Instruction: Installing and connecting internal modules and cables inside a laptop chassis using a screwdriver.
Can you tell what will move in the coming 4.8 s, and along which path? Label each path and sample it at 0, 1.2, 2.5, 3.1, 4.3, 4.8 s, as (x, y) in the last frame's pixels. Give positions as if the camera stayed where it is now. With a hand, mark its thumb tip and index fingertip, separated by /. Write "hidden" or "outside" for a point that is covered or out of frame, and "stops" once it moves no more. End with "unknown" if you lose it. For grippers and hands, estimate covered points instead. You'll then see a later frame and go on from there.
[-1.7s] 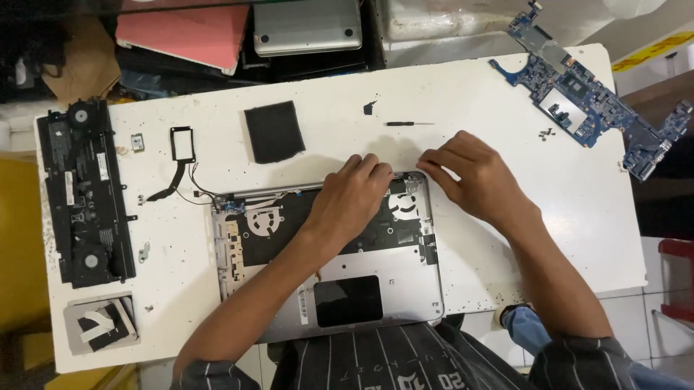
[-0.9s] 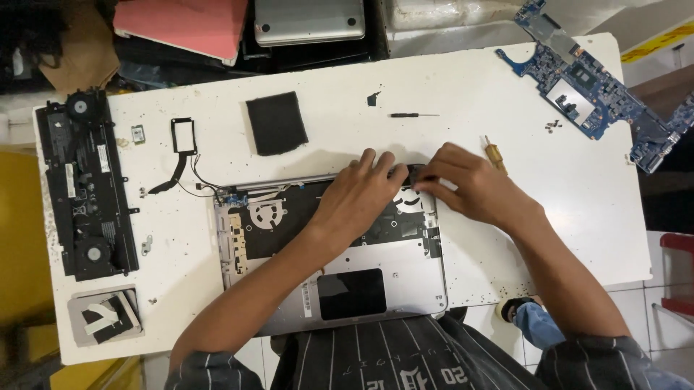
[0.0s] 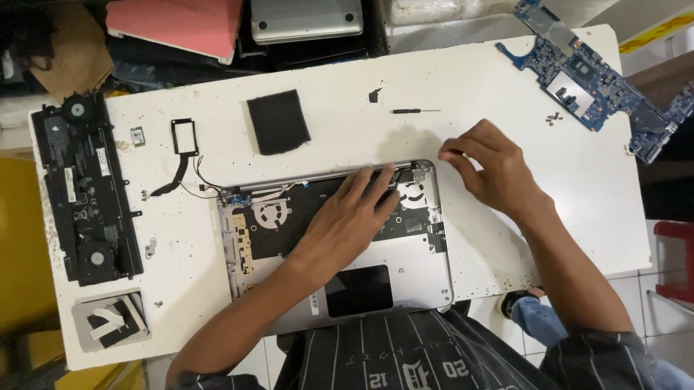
short black pry tool: hidden (308, 204) (237, 251) (249, 257) (271, 201) (271, 193)
thin black antenna wires: (203, 181) (203, 181) (210, 190) (189, 202) (203, 199) (206, 193)
left hand: (378, 217)/(395, 197) (194, 184)/(198, 174) (198, 230)/(220, 176) (157, 204)/(158, 192) (216, 212)/(209, 196) (220, 198)/(222, 197)
right hand: (442, 155)/(441, 149) (284, 218)/(276, 208) (214, 268)/(214, 262) (231, 276)/(230, 273) (255, 215)/(248, 211) (254, 203)/(252, 200)

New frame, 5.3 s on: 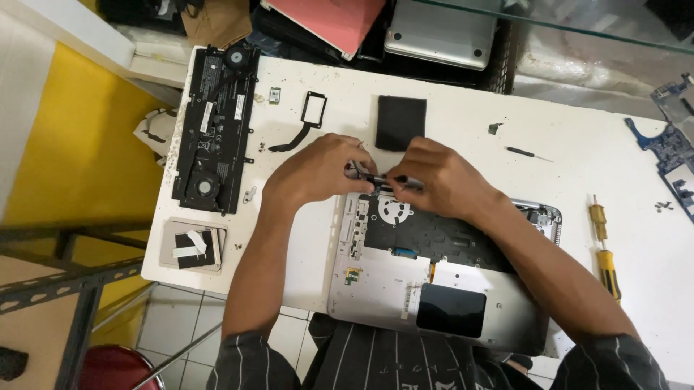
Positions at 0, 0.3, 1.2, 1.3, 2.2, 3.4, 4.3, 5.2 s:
short black pry tool: (399, 183) (398, 184) (394, 186) (396, 178) (393, 188) hidden hidden (387, 157)
left hand: (371, 188)/(370, 178) (361, 176)/(362, 183) (360, 166)/(366, 166) (361, 163)/(364, 163) (353, 176)/(350, 180) (346, 186)/(342, 184) (339, 179)/(341, 177) (362, 164)/(354, 163)
right hand: (387, 184)/(391, 182) (383, 196)/(394, 197) (373, 185)/(377, 186) (382, 181)/(386, 181) (374, 199)/(372, 196) (360, 173)/(359, 168) (359, 174)/(355, 168) (384, 158)/(384, 154)

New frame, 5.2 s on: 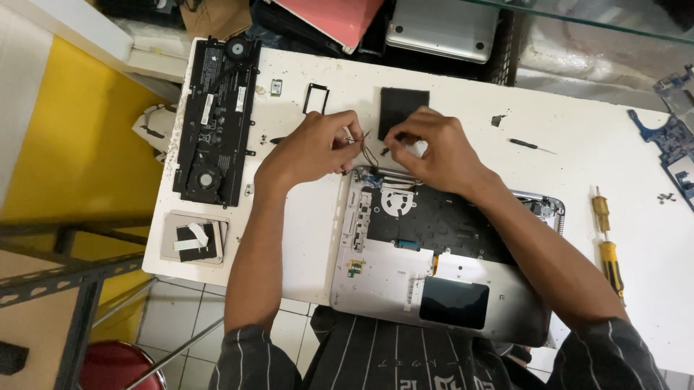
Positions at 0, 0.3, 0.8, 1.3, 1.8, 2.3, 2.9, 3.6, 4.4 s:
short black pry tool: (390, 146) hidden hidden hidden (522, 164) (546, 183) hidden hidden hidden
open silver laptop chassis: (448, 255) (448, 255) (448, 255) (448, 255) (457, 255) (466, 254) (461, 255) (456, 255) (450, 257)
left hand: (365, 153)/(358, 152) (362, 178)/(362, 158) (366, 163)/(360, 157) (395, 151)/(400, 131) (428, 186)/(430, 179) (431, 185)/(434, 176) (502, 187)/(491, 189) (494, 192)/(486, 191) (485, 194)/(486, 192)
right hand: (388, 147)/(387, 143) (372, 165)/(366, 164) (380, 157)/(376, 152) (445, 175)/(439, 168) (531, 169)/(527, 160) (554, 185)/(548, 174) (542, 187)/(542, 183) (566, 188)/(561, 180) (582, 195)/(579, 189)

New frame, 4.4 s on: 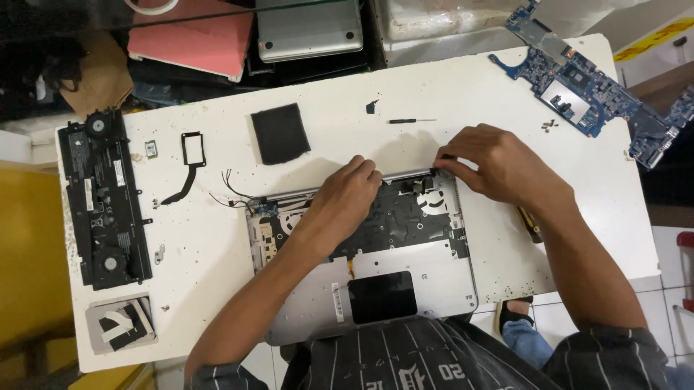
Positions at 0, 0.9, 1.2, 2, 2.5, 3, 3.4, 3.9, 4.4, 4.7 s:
yellow-handled screwdriver: (528, 222) (528, 222) (528, 222) (528, 222) (528, 222) (522, 189) (456, 213) (438, 215) (482, 187) (475, 190)
short black pry tool: hidden hidden hidden (479, 244) (393, 190) (377, 153) stops
left hand: (369, 186)/(371, 184) (382, 194)/(379, 177) (382, 199)/(380, 180) (444, 257)/(451, 214) (383, 188)/(385, 185) (370, 145)/(373, 142) (416, 198)/(420, 175) (345, 201)/(346, 196) (189, 199)/(201, 190) (197, 193)/(213, 183)
right hand: (435, 165)/(433, 159) (452, 173)/(453, 166) (442, 187)/(439, 181) (466, 248)/(477, 244) (529, 206)/(548, 198) (529, 198)/(525, 201) (450, 222)/(458, 213) (435, 223)/(441, 212) (479, 197)/(492, 201) (479, 192)/(493, 187)

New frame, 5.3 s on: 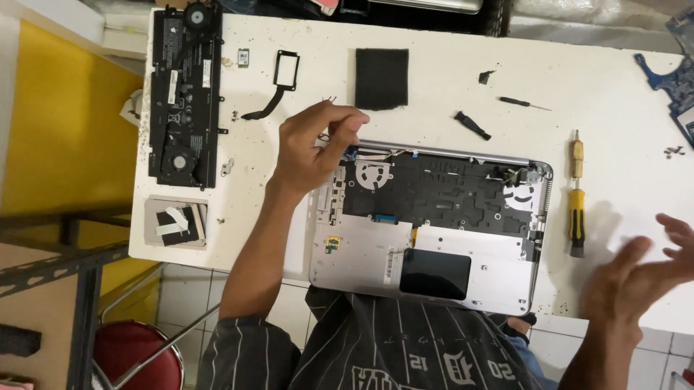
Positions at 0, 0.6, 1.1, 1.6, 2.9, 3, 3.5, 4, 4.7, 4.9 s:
small silver metal bracket: (227, 167) (227, 167) (227, 167) (227, 167) (301, 192) (300, 192) (295, 199) (296, 200) (361, 214) (353, 230)
left hand: (356, 122)/(366, 120) (377, 152)/(379, 149) (420, 203)/(419, 195) (219, 189)/(220, 181) (291, 206)/(282, 203) (294, 207)/(287, 204) (280, 205)/(278, 206) (280, 208)/(279, 206) (296, 157)/(294, 154) (286, 171)/(295, 169)
right hand: (652, 239)/(681, 232) (648, 250)/(639, 235) (502, 235)/(497, 237) (412, 252)/(411, 250) (354, 266)/(353, 261) (353, 265)/(351, 260) (341, 245)/(339, 241) (286, 206)/(285, 199) (358, 225)/(352, 213) (352, 240)/(348, 230)

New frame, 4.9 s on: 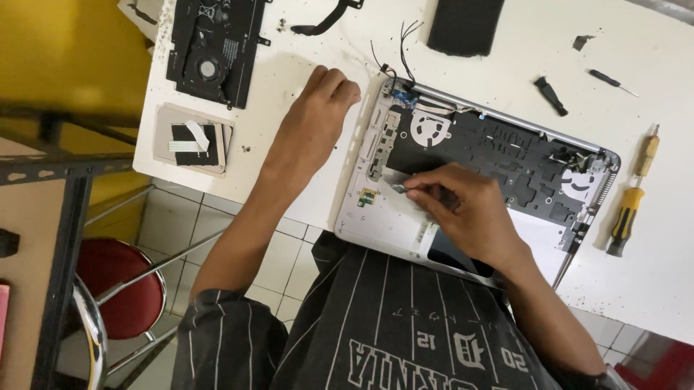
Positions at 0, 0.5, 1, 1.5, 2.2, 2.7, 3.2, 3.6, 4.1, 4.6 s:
small silver metal bracket: (398, 187) (385, 194) (382, 196) (392, 201) (365, 195) (369, 195) (371, 195) (370, 195) stops
left hand: (337, 107)/(350, 105) (369, 181)/(366, 168) (377, 204)/(377, 197) (384, 206)/(387, 199) (346, 187)/(348, 173) (361, 194)/(349, 177) (367, 197)/(351, 177) (365, 198)/(350, 176) (355, 194)/(350, 177) (355, 201)/(355, 185)
right hand: (408, 198)/(407, 186) (401, 195)/(393, 190) (387, 202)/(384, 190) (400, 209)/(399, 191) (370, 199)/(372, 198) (389, 196)/(390, 197) (393, 208)/(384, 203) (393, 210)/(382, 203) (391, 197)/(381, 198) (382, 192)/(378, 195)

